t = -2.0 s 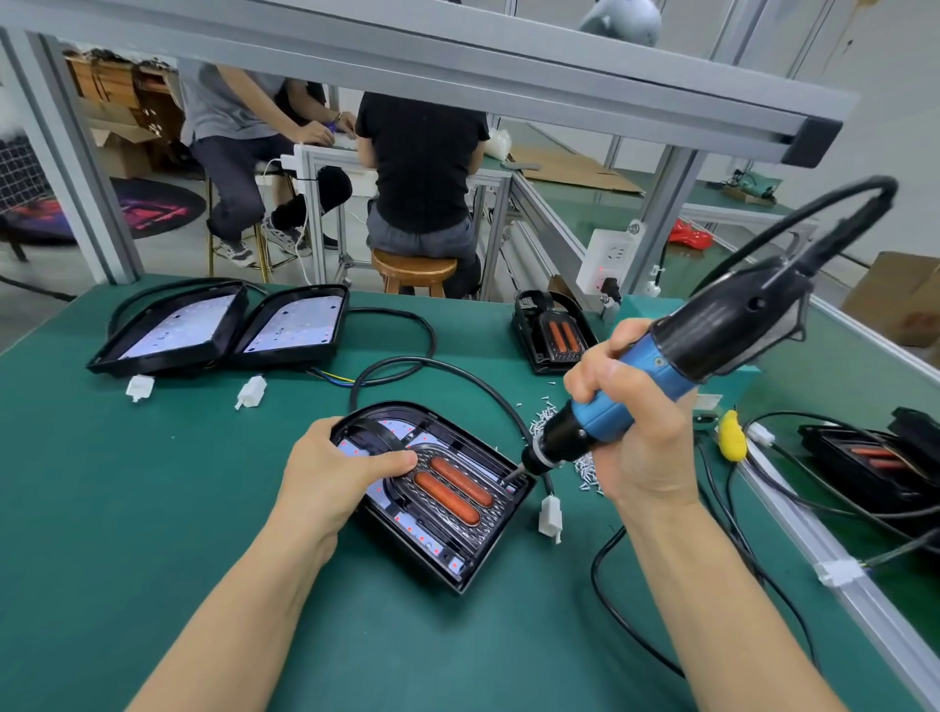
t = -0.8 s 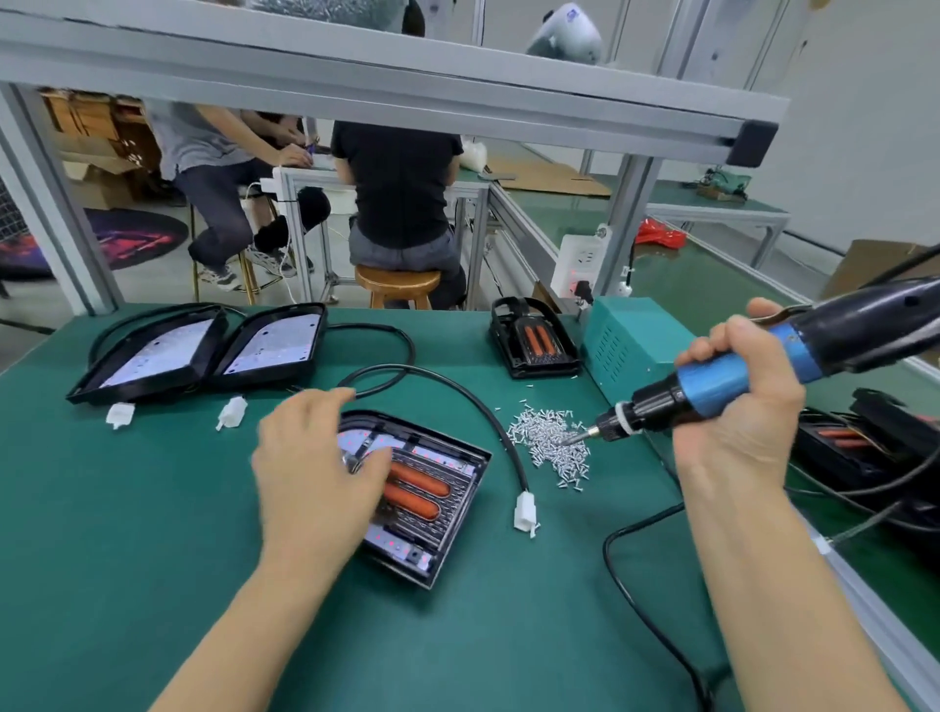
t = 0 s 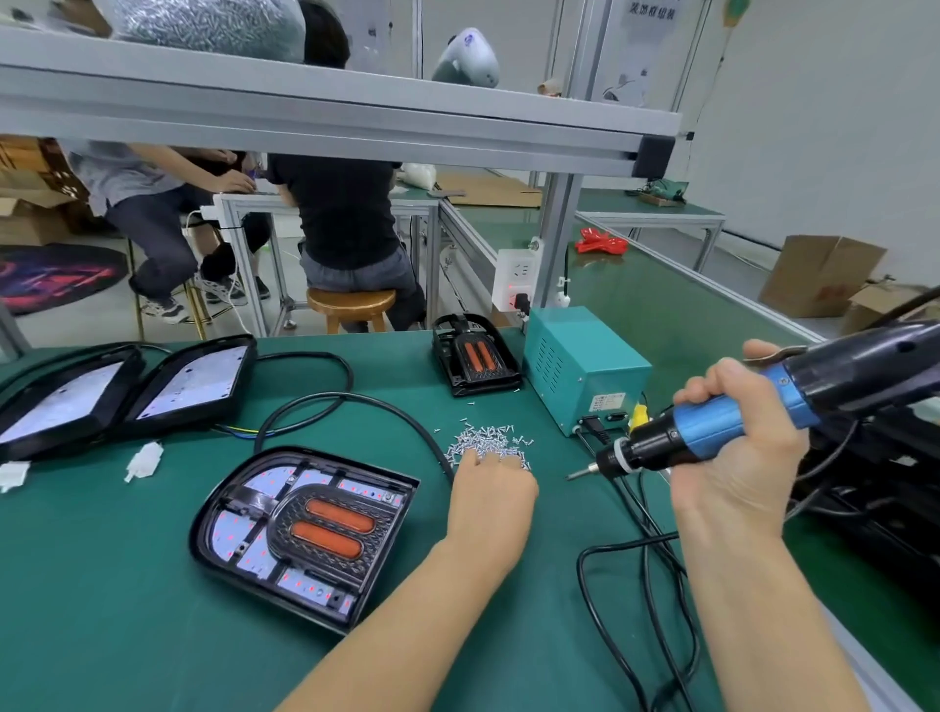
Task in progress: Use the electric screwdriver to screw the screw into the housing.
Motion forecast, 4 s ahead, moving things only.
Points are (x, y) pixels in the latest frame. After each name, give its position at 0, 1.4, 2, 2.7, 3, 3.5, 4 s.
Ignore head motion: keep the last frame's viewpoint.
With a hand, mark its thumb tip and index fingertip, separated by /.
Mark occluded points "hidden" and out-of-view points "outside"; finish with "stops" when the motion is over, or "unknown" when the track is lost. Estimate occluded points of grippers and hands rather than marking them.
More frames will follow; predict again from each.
blue and black electric screwdriver: (756, 407) (526, 373) (514, 384) (403, 386) (370, 386) (308, 390) (289, 392)
black lamp housing with orange-striped insert and cable: (304, 536) (304, 536) (304, 536) (340, 533) (324, 538) (313, 544) (314, 545)
small silver screw: hidden (314, 502) (312, 506) (216, 549) (205, 542) (169, 561) (156, 573)
left hand: (495, 497)/(520, 493) (316, 523)/(325, 502) (312, 518)/(318, 494) (233, 514)/(219, 523) (247, 519)/(229, 508) (249, 521)/(258, 497) (224, 516)/(232, 528)
right hand: (708, 368)/(741, 355) (493, 330)/(512, 301) (480, 343)/(498, 315) (356, 370)/(375, 335) (317, 376)/(337, 340) (254, 396)/(263, 356) (230, 403)/(229, 362)

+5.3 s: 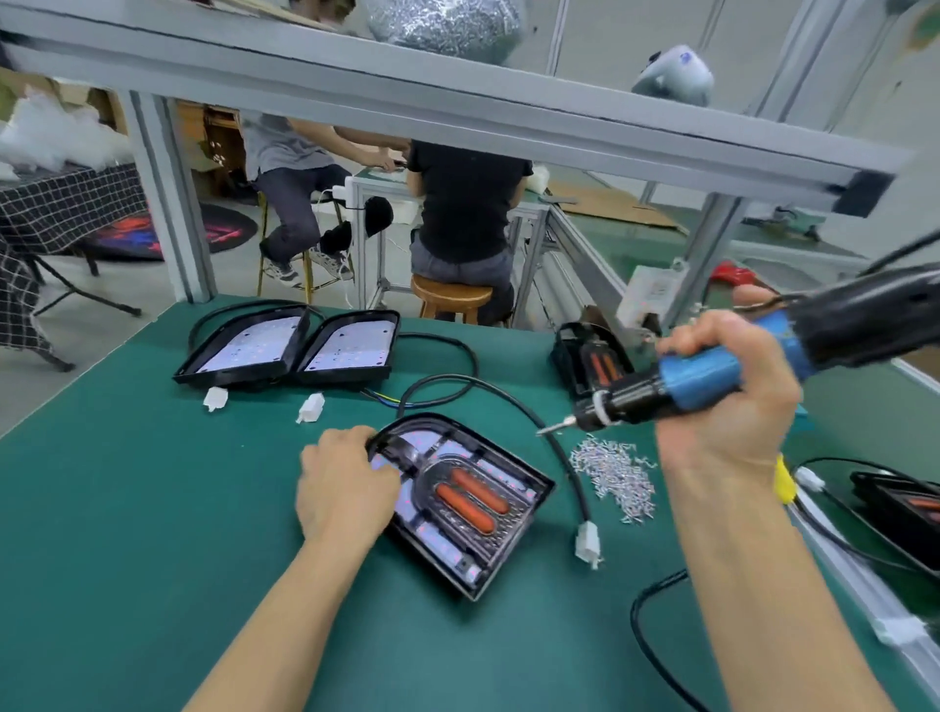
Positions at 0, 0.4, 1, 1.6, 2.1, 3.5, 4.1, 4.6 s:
blue and black electric screwdriver: (742, 364) (937, 439) outside outside outside (593, 462) (653, 430) (760, 447)
small silver screw: hidden hidden hidden (660, 475) (595, 502) hidden hidden hidden
left hand: (376, 464)/(376, 439) (605, 468)/(610, 472) (620, 496)/(633, 507) (660, 481)/(665, 476) (588, 507)/(598, 489) (448, 560)/(463, 561) (459, 527)/(476, 530) (580, 616)/(602, 564)
right hand: (696, 322)/(735, 300) (878, 392)/(920, 382) (917, 426)/outside (929, 413)/outside (883, 404)/(906, 384) (536, 443)/(557, 406) (559, 421)/(582, 397) (681, 390)/(700, 410)

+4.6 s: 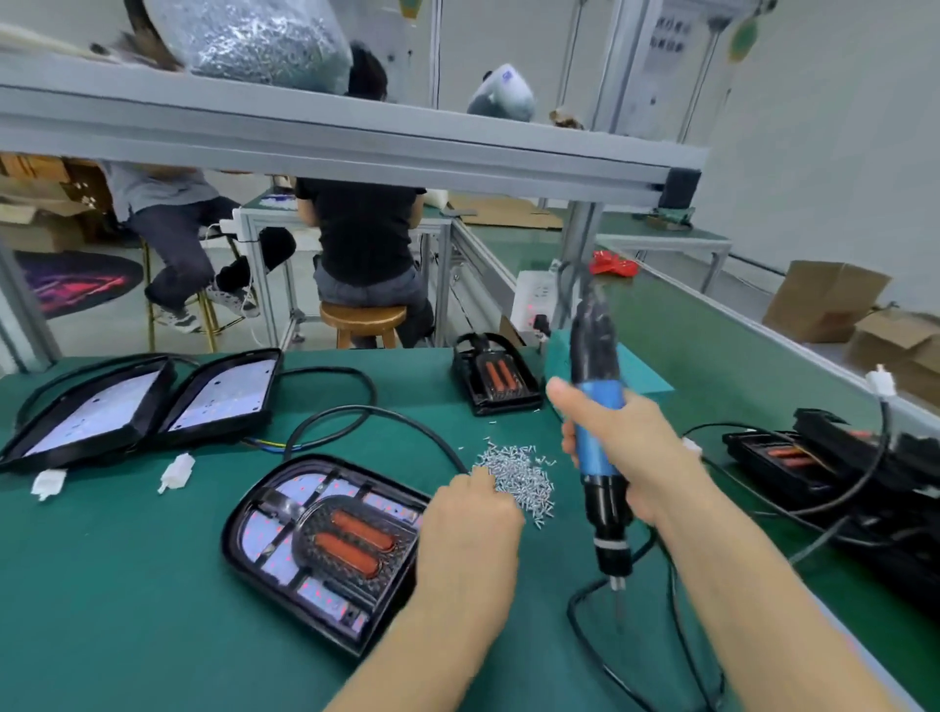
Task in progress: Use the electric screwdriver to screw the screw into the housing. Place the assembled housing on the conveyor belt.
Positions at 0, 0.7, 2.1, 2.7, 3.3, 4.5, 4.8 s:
blue and black electric screwdriver: (599, 437) (581, 503) (615, 505) stops
black lamp housing with orange-striped insert and cable: (331, 546) (331, 546) (346, 533) (424, 504) (436, 441) (458, 412) (567, 408)
left hand: (475, 638)/(486, 580) (480, 504)/(479, 510) (292, 513)/(301, 484) (285, 442)/(246, 378) (297, 425)/(312, 403) (393, 403)/(387, 345) (480, 391)/(477, 331)
right hand: (542, 391)/(564, 407) (536, 467)/(585, 482) (426, 477)/(416, 491) (443, 428)/(432, 441) (461, 389)/(461, 409) (508, 396)/(512, 357) (605, 399)/(595, 354)

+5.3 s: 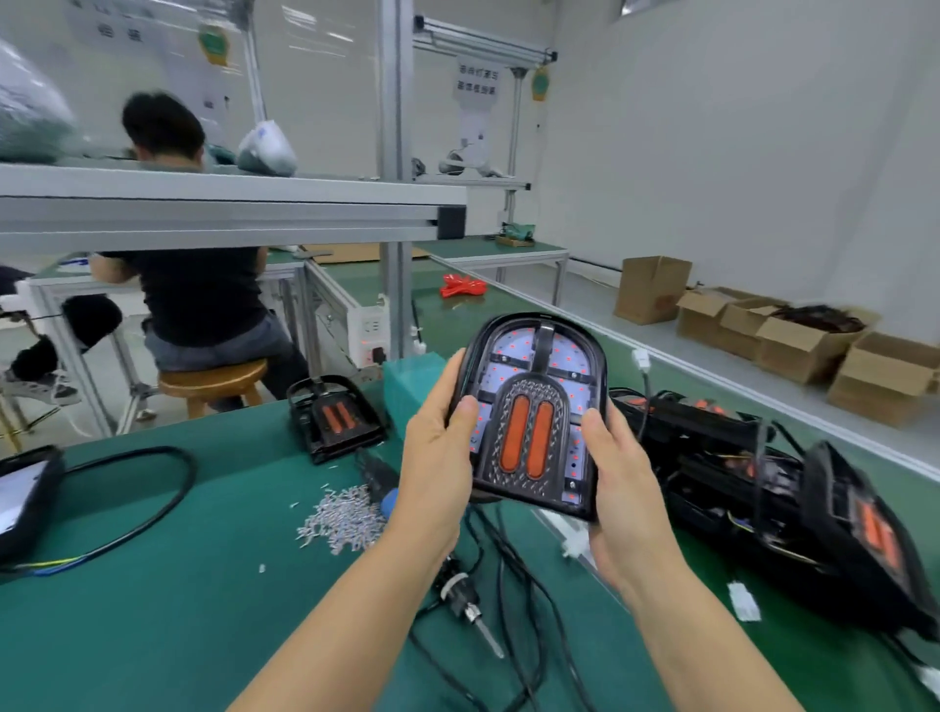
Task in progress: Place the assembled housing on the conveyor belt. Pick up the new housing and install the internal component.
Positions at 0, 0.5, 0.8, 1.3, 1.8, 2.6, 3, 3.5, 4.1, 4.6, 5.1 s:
black lamp housing with orange-striped insert and cable: (532, 415) (749, 403) (829, 402) (820, 429) (816, 440) (798, 429) (827, 453) hidden hidden hidden hidden
black lamp housing with white LED board and cable: (18, 496) (18, 496) (18, 496) (18, 496) (18, 496) (18, 496) (18, 496) (18, 496) (6, 509) (5, 496) (80, 606)
left hand: (473, 398)/(472, 342) (668, 373)/(693, 323) (737, 380)/(721, 341) (751, 429)/(760, 380) (769, 437)/(772, 374) (625, 463)/(641, 408) (449, 505)/(470, 453) (205, 614)/(229, 545) outside outside (60, 691)/(76, 656)
right hand: (580, 407)/(564, 381) (795, 407)/(774, 390) (881, 411)/(848, 402) (845, 445)/(830, 442) (856, 465)/(817, 466) (758, 404)/(796, 393) (558, 435)/(577, 393) (224, 600)/(239, 535) (177, 667)/(198, 584) (172, 669)/(198, 587) (195, 560)/(167, 589)

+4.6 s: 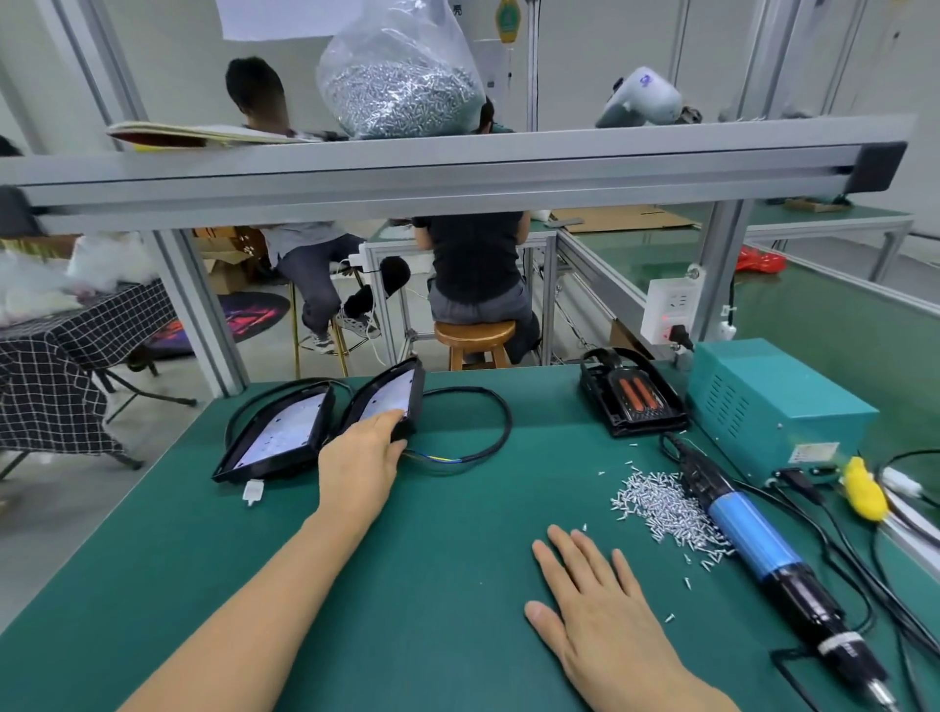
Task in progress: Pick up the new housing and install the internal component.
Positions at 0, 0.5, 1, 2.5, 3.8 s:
black lamp housing with white LED board and cable: (385, 404) (437, 518) (494, 564) (524, 554) (496, 558)
black insert with two orange strips: (633, 392) (633, 392) (633, 392) (616, 370) (509, 529)
left hand: (397, 441)/(396, 414) (475, 580)/(472, 553) (577, 667)/(555, 622) (445, 516)/(452, 515) (430, 475)/(477, 474)
right hand: (522, 591)/(531, 525) (544, 503)/(519, 520) (551, 552)/(539, 550) (614, 388)/(613, 390) (509, 649)/(510, 657)

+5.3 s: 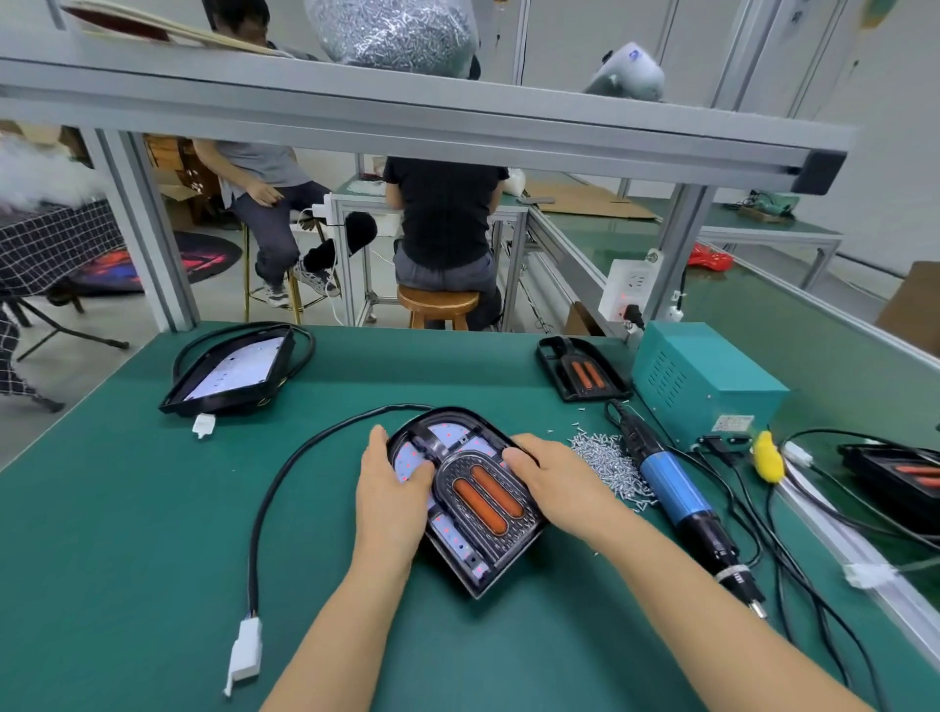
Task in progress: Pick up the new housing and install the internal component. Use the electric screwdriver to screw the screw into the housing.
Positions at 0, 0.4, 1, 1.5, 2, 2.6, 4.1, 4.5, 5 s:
blue and black electric screwdriver: (677, 492) (677, 492) (692, 512) (682, 495) (760, 467) (749, 460) (753, 451) (736, 435) (737, 435)
left hand: (424, 462)/(382, 423) (296, 495)/(289, 458) (339, 476)/(340, 457) (616, 542)/(622, 542) (604, 541)/(593, 542) (655, 498)/(657, 516) (622, 464)/(636, 457) (665, 406)/(682, 406) (710, 425)/(721, 442)
right hand: (510, 448)/(504, 467) (504, 446)/(497, 443) (635, 449)/(651, 433) (638, 496)/(684, 490) (702, 466)/(714, 464) (716, 402)/(690, 418) (747, 382)/(717, 396) (724, 364)/(698, 389) (710, 368)/(686, 400)

